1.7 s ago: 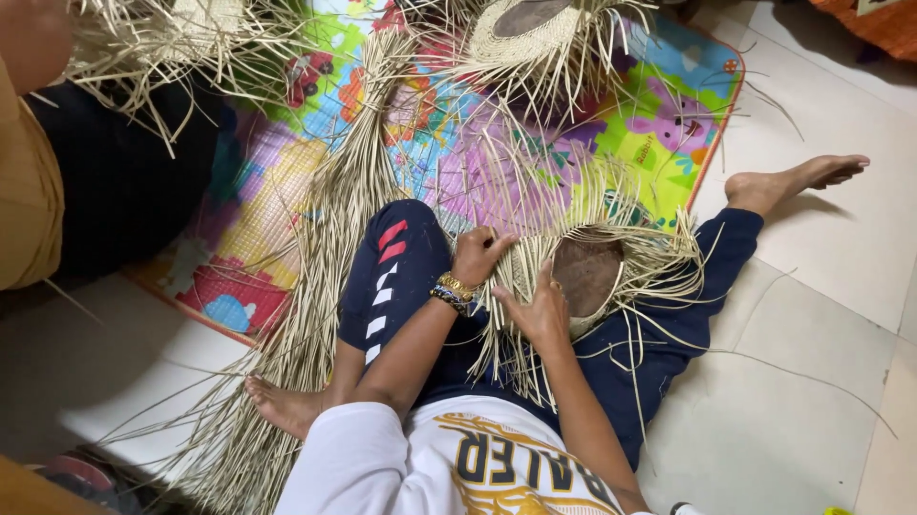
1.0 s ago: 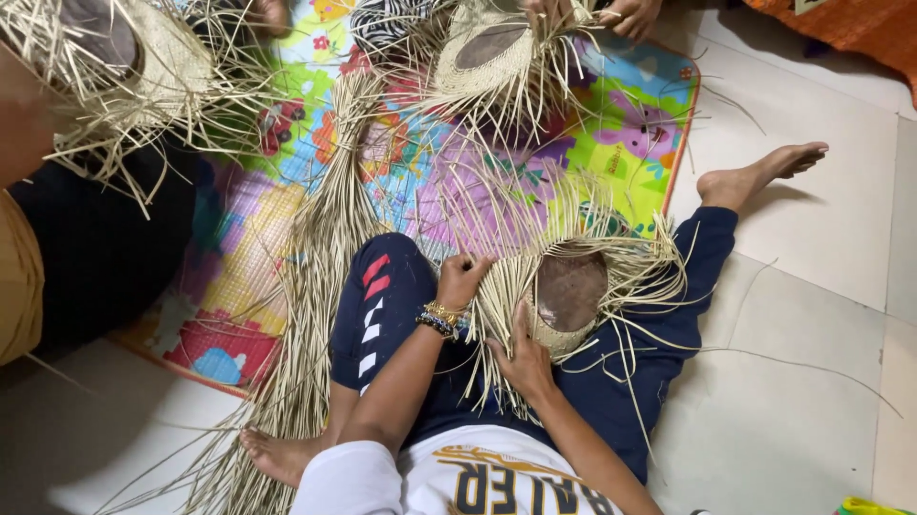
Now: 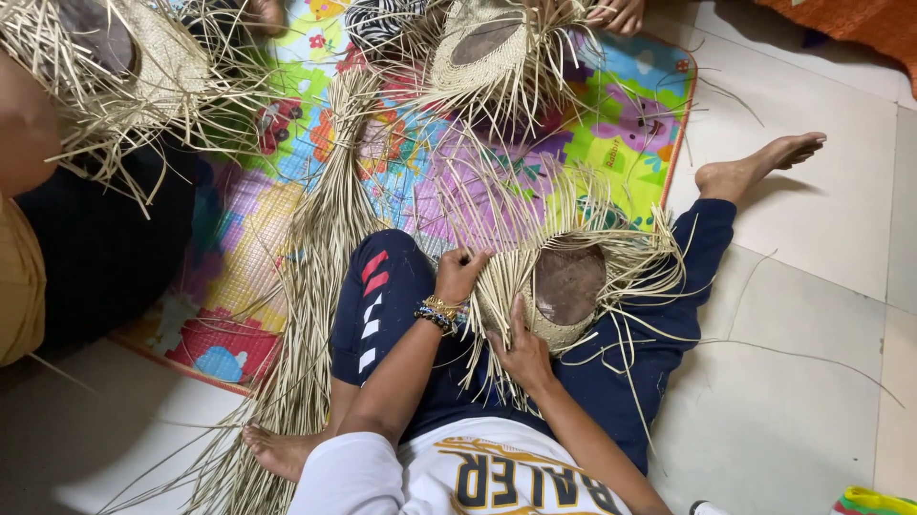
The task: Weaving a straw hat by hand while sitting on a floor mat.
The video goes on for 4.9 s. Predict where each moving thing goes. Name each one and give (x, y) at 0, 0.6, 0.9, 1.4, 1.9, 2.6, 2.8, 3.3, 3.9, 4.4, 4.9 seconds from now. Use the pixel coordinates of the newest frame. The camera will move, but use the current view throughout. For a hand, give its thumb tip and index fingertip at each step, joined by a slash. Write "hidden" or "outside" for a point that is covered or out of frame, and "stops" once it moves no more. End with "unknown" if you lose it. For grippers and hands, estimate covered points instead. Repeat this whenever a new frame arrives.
left hand: (489, 254)/(482, 269) (491, 253)/(484, 271) (493, 254)/(490, 268) (490, 254)/(492, 263) (496, 255)/(490, 263) (509, 250)/(497, 252) (505, 256)/(492, 259) (509, 253)/(468, 228) (504, 267)/(493, 268) (504, 263)/(483, 259) (489, 252)/(499, 259)
right hand: (487, 333)/(517, 288) (489, 334)/(519, 290) (486, 334)/(518, 290) (486, 335)/(518, 290) (485, 334)/(517, 289) (488, 331)/(511, 295) (497, 338)/(519, 300) (511, 390)/(515, 357) (579, 296)/(603, 298) (604, 324)/(626, 301) (540, 275)/(548, 280)

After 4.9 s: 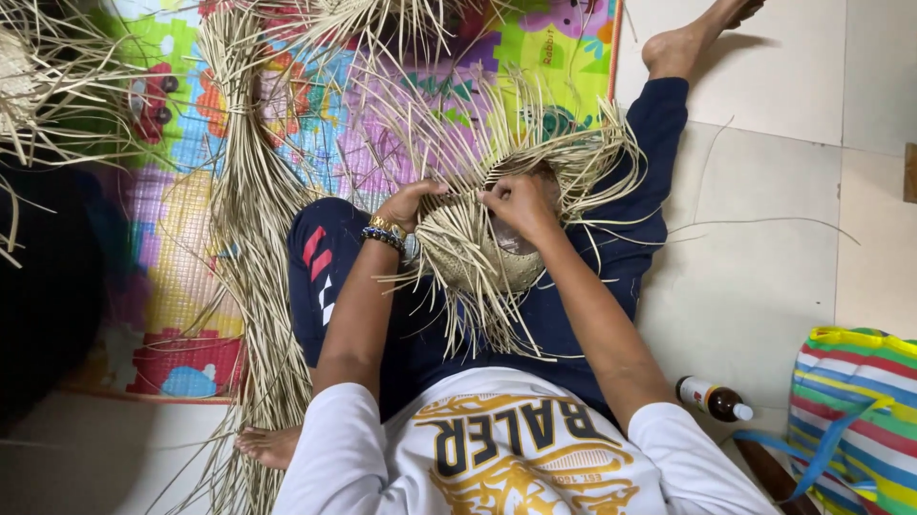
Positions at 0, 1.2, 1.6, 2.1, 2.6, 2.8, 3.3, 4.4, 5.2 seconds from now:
partly woven straw hat on a brown mold: (506, 219) (500, 219) (498, 213) (504, 219) (509, 220) (499, 213) (495, 212) (493, 220) (484, 224)
left hand: (426, 184)/(440, 188) (426, 191)/(441, 184) (425, 198)/(388, 202) (427, 223)/(427, 226) (408, 228)/(405, 236) (406, 221)/(404, 228) (438, 162)/(450, 161) (327, 77)/(332, 75) (410, 208)/(407, 225)
right hand: (482, 200)/(492, 204) (476, 189)/(474, 180) (472, 192)/(478, 184) (423, 212)/(417, 209) (387, 283)/(372, 276) (456, 190)/(441, 186) (466, 183)/(464, 179) (464, 177)/(468, 178) (486, 156)/(483, 156)

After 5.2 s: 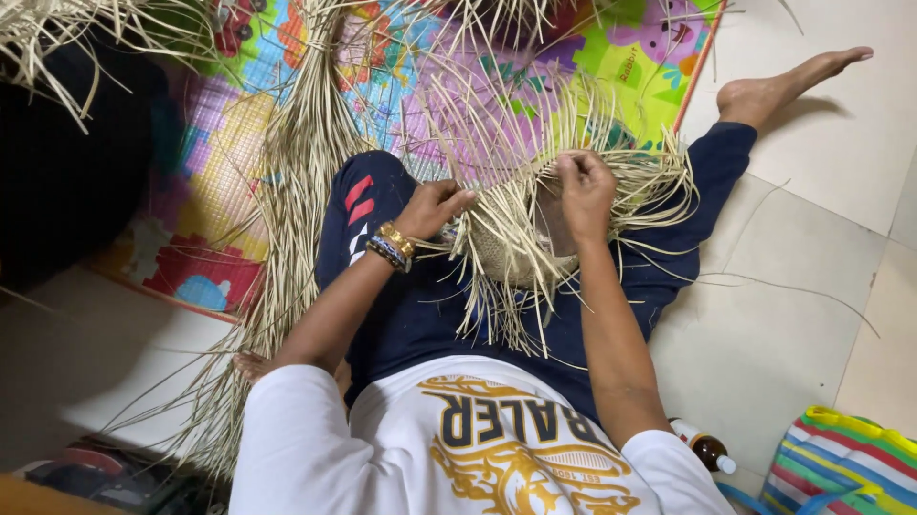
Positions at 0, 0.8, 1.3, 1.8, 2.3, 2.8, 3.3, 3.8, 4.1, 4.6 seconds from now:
left hand: (472, 190)/(462, 206) (460, 206)/(449, 215) (482, 165)/(480, 178) (452, 206)/(456, 201) (456, 200)/(457, 207) (453, 202)/(457, 203) (459, 198)/(464, 206) (459, 198)/(470, 202) stops
right hand: (563, 159)/(559, 159) (453, 244)/(439, 233) (531, 149)/(513, 180) (545, 202)/(544, 167) (533, 244)/(544, 182) (512, 212)/(555, 156) (468, 195)/(480, 194) (472, 166)/(476, 191) (476, 215)/(472, 206) (487, 196)/(485, 192)

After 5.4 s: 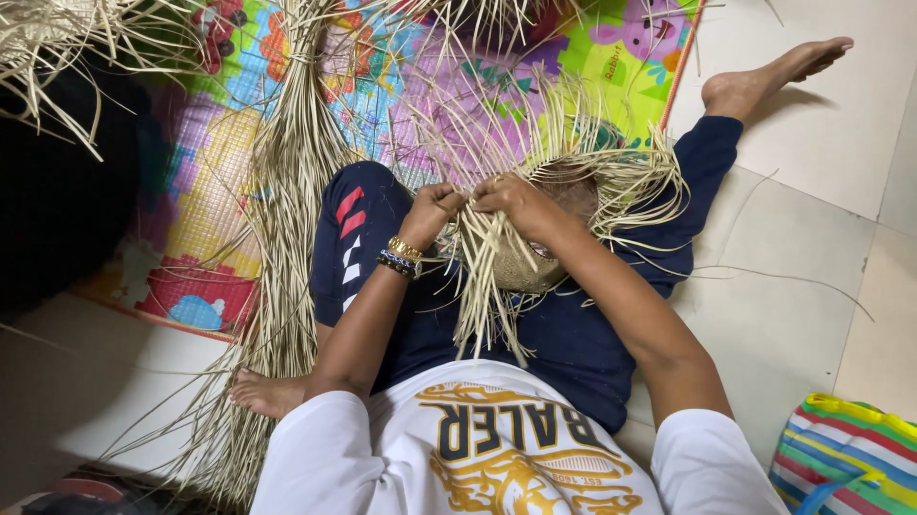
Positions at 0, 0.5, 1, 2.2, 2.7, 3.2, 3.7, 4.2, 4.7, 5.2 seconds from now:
left hand: (461, 196)/(464, 205) (472, 197)/(469, 202) (468, 200)/(464, 209) (476, 200)/(468, 215) (470, 200)/(469, 207) (470, 201)/(470, 210) (475, 195)/(472, 204) (475, 197)/(480, 186) (494, 196)/(488, 187) (482, 186)/(480, 194)
right hand: (487, 209)/(480, 212) (469, 185)/(475, 185) (477, 214)/(474, 208) (478, 163)/(481, 171) (480, 204)/(476, 201) (481, 198)/(482, 191) (486, 207)/(484, 201) (494, 175)/(493, 178) (477, 180)/(479, 171) (492, 215)/(491, 210)

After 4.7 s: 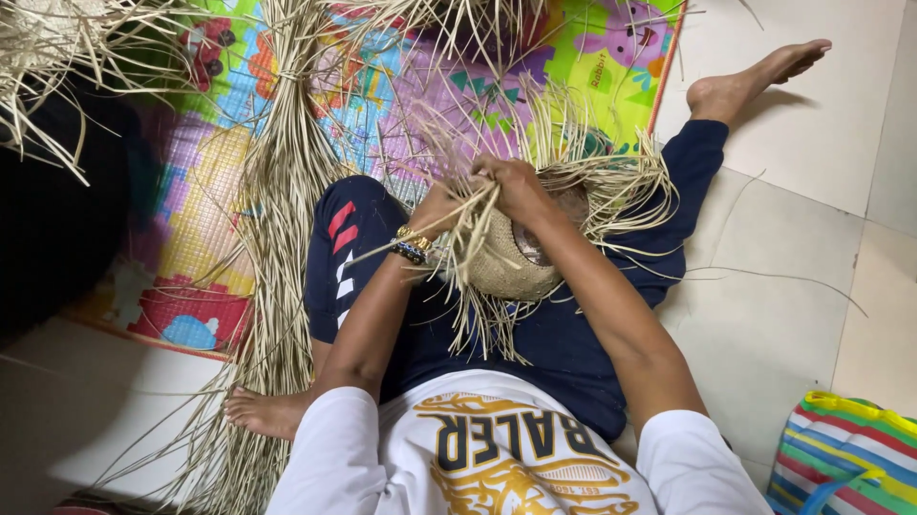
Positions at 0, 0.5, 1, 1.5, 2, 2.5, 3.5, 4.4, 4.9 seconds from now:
left hand: (485, 203)/(480, 194) (473, 193)/(472, 201) (474, 197)/(473, 200) (473, 206)/(472, 204) (484, 201)/(456, 193) (474, 196)/(459, 198) (484, 210)/(481, 212) (473, 203)/(474, 208) (477, 204)/(473, 205)
right hand: (468, 187)/(471, 178) (484, 222)/(483, 217) (487, 213)/(491, 206) (476, 186)/(478, 176) (486, 204)/(495, 178) (484, 206)/(491, 179) (477, 196)/(485, 192) (489, 220)/(487, 213) (483, 225)/(479, 210)

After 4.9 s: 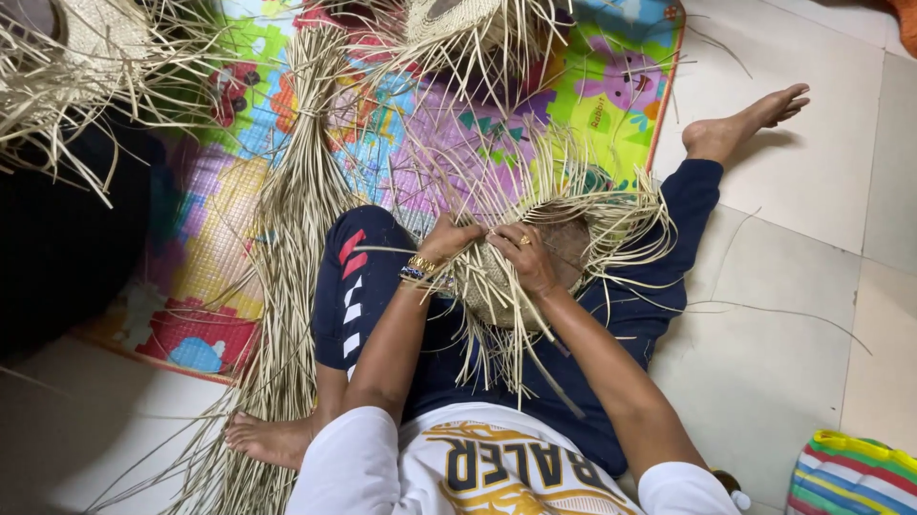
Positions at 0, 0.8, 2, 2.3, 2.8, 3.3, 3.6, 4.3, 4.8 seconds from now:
right hand: (492, 253)/(488, 239) (493, 243)/(487, 230) (497, 238)/(495, 225) (496, 233)/(495, 221) (509, 238)/(508, 223) (497, 225)/(500, 224) (494, 221)/(502, 216) (503, 232)/(510, 216) (503, 226)/(505, 205)

